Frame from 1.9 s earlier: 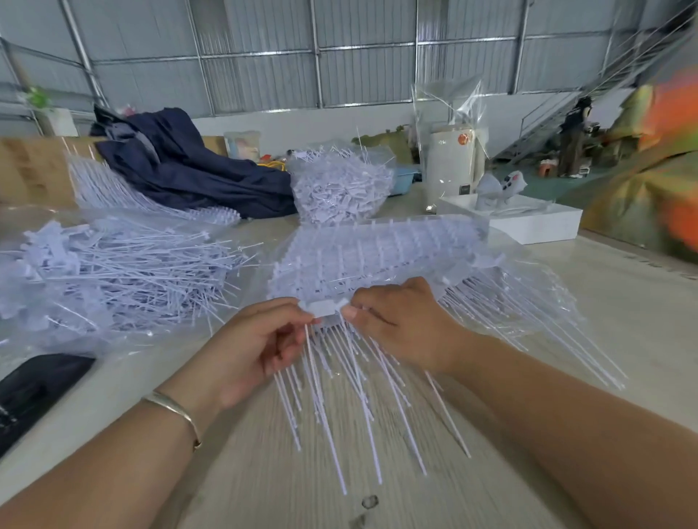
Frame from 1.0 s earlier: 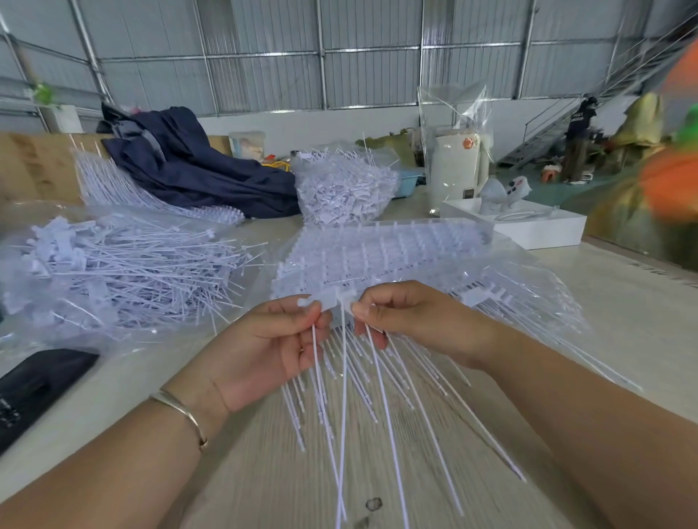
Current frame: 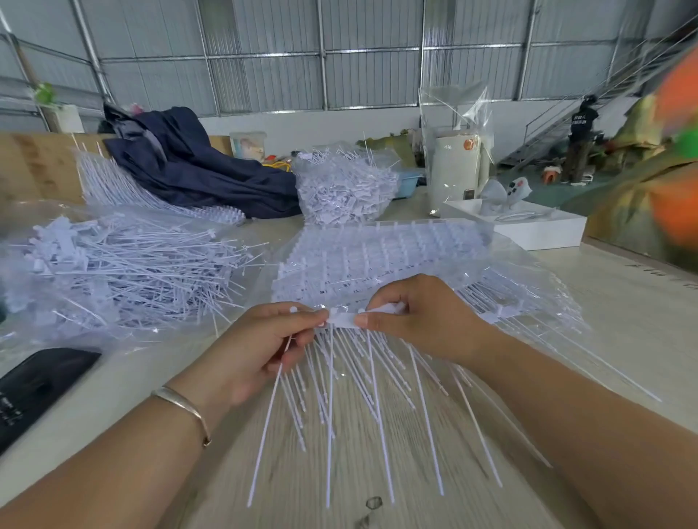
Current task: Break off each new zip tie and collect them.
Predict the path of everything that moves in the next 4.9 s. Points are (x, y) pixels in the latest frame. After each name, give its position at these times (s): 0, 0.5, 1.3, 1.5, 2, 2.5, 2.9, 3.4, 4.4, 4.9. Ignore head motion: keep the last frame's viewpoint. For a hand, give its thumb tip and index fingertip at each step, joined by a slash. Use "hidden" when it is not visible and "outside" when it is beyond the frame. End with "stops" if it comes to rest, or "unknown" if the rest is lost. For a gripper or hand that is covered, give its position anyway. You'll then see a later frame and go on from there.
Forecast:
strip of joined white zip ties: (371, 354) (387, 361) (422, 368) (421, 359) (402, 355) (393, 349) (391, 352) (406, 356) (396, 351) (397, 351)
bunch of loose white zip ties: hidden hidden (249, 370) (259, 356) (273, 362) (283, 352) (307, 355) (284, 357) (282, 352) (304, 349)
left hand: (330, 318)/(322, 326) (325, 325)/(325, 325) (324, 364)/(314, 351) (320, 337)/(302, 326) (345, 324)/(326, 329) (339, 314)/(318, 325) (361, 302)/(360, 306) (341, 326)/(322, 319) (339, 317)/(308, 320) (359, 315)/(324, 319)
right hand: (354, 314)/(368, 325) (371, 317)/(370, 322) (398, 338)/(398, 339) (402, 318)/(406, 326) (373, 303)/(392, 314) (369, 307)/(393, 324) (352, 295)/(378, 328) (370, 309)/(390, 328) (372, 305)/(405, 319) (361, 312)/(371, 333)

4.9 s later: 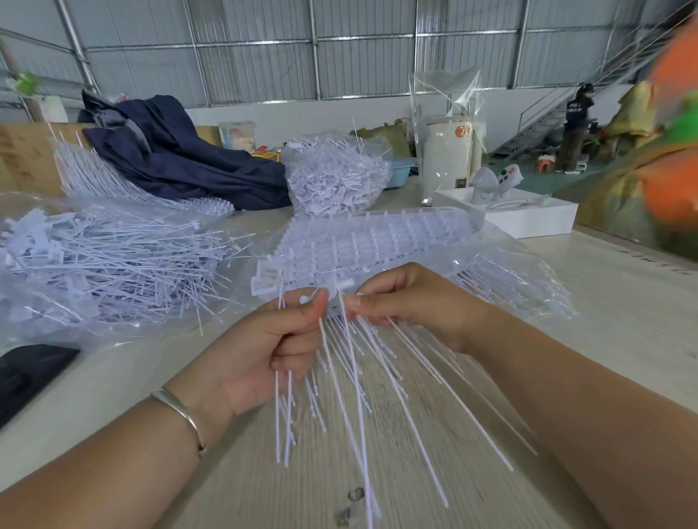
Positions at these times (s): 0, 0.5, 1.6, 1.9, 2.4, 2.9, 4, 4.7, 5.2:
strip of joined white zip ties: (380, 340) (376, 333) (388, 342) (392, 347) (381, 346) (379, 331) (388, 335) (394, 349) (394, 334)
bunch of loose white zip ties: (282, 340) (266, 334) (244, 340) (272, 352) (270, 345) (266, 335) (262, 337) (268, 341) (263, 357)
left hand: (338, 304)/(304, 310) (317, 292)/(300, 301) (298, 305)/(264, 301) (300, 289)/(293, 319) (330, 312)/(312, 313) (315, 296)/(295, 299) (315, 299)/(303, 305) (324, 331)/(300, 333) (313, 293)/(295, 321)
right hand: (343, 301)/(354, 323) (349, 290)/(371, 305) (359, 296)/(401, 300) (349, 307)/(378, 309) (343, 309)/(363, 317) (349, 281)/(386, 306) (352, 292)/(379, 300) (353, 287)/(389, 311) (382, 281)/(393, 293)

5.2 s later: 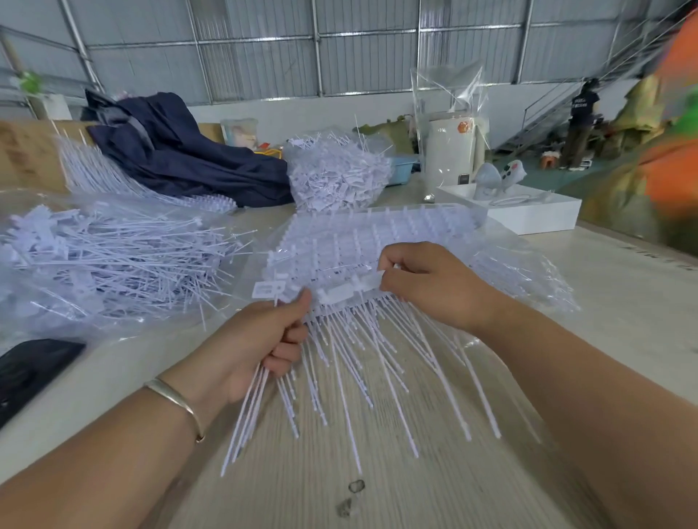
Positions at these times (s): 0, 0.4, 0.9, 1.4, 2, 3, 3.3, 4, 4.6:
strip of joined white zip ties: (395, 329) (385, 339) (376, 329) (401, 312) (394, 317) (386, 333) (384, 326) (392, 324) (391, 330)
bunch of loose white zip ties: (265, 351) (263, 337) (269, 335) (274, 331) (270, 337) (261, 336) (263, 334) (274, 331) (268, 336)
left hand: (315, 289)/(296, 316) (329, 288)/(305, 312) (332, 300)/(306, 302) (318, 274)/(302, 295) (326, 328)/(292, 314) (321, 293)/(289, 302) (317, 282)/(282, 299) (325, 290)/(303, 307) (328, 305)/(325, 314)
right hand: (383, 276)/(395, 289) (360, 296)/(370, 308) (346, 288)/(379, 301) (356, 253)/(376, 281) (361, 260)/(387, 285) (356, 294)/(374, 306) (356, 273)/(381, 311) (339, 267)/(370, 308) (354, 286)/(356, 286)

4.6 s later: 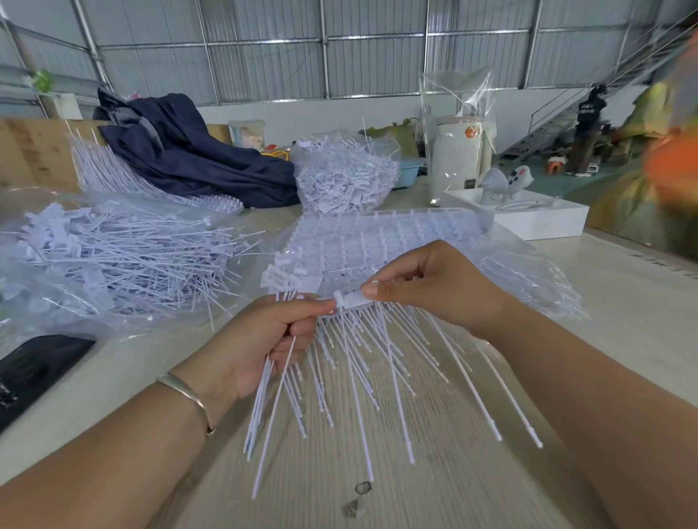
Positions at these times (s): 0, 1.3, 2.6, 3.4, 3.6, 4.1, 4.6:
strip of joined white zip ties: (398, 333) (396, 338) (399, 322) (371, 334) (372, 331) (373, 343) (361, 327)
left hand: (336, 307)/(333, 316) (330, 276)/(331, 309) (333, 292)/(329, 301) (325, 326)/(320, 311) (320, 302)/(332, 309) (339, 286)/(326, 313) (319, 284)/(297, 303)
right hand: (362, 289)/(364, 289) (371, 293)/(373, 294) (360, 266)/(381, 298) (359, 300)/(381, 310) (361, 299)/(383, 308) (355, 314)/(374, 321) (373, 280)/(383, 292)

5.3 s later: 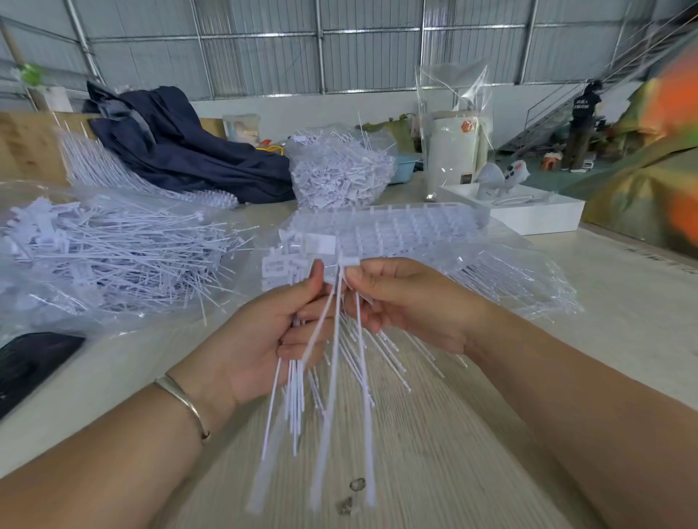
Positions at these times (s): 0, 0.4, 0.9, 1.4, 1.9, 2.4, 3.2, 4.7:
strip of joined white zip ties: (340, 316) (368, 306) (398, 323) (415, 304) (367, 333) (362, 329) (370, 306) (342, 318)
bunch of loose white zip ties: (294, 325) (275, 317) (281, 327) (279, 325) (280, 330) (277, 327) (291, 313) (295, 316)
left hand: (329, 258)/(330, 299) (309, 267)/(308, 282) (335, 296)/(315, 305) (322, 281)/(309, 298) (344, 304)/(330, 312) (331, 291)/(308, 300) (331, 278)/(317, 290) (341, 288)/(337, 293)
right hand: (343, 275)/(346, 300) (367, 266)/(400, 280) (361, 278)/(384, 295) (386, 259)/(399, 280) (360, 289)/(373, 304) (350, 276)/(373, 300) (374, 252)/(357, 268) (373, 277)/(356, 286)

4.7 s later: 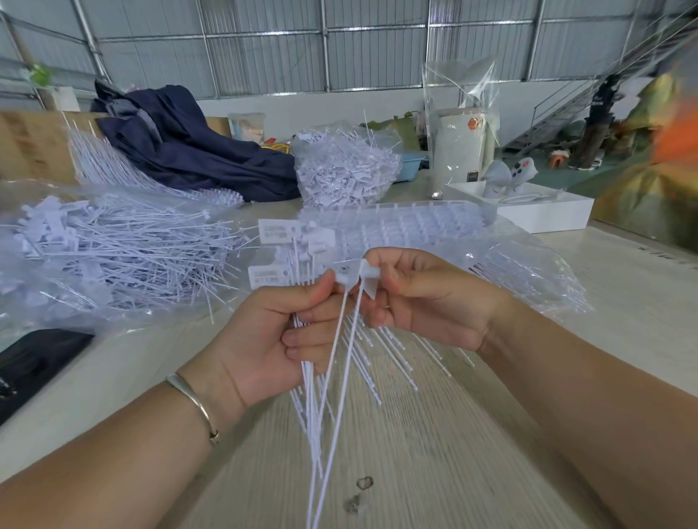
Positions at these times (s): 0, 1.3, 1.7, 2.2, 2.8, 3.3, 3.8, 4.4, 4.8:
strip of joined white zip ties: (349, 316) (367, 307) (366, 307) (359, 313) (353, 297) (392, 311) (335, 289) hidden hidden
bunch of loose white zip ties: (302, 314) (297, 313) (298, 318) (299, 327) (295, 322) (304, 328) (306, 330) (258, 282) (254, 264)
left hand: (348, 286)/(343, 292) (343, 278)/(322, 288) (353, 287)/(333, 297) (356, 294)/(340, 302) (354, 306)/(316, 304) (351, 293)/(343, 306) (340, 259)/(351, 298) (279, 227)/(293, 275) (300, 243)/(293, 259)
right hand: (380, 275)/(362, 284) (367, 278)/(357, 282) (362, 266)/(365, 271) (355, 273)/(359, 281) (362, 282)/(365, 290) (370, 257)/(383, 259) (351, 268)/(371, 280) (294, 360)/(265, 369) (297, 308)/(323, 340)

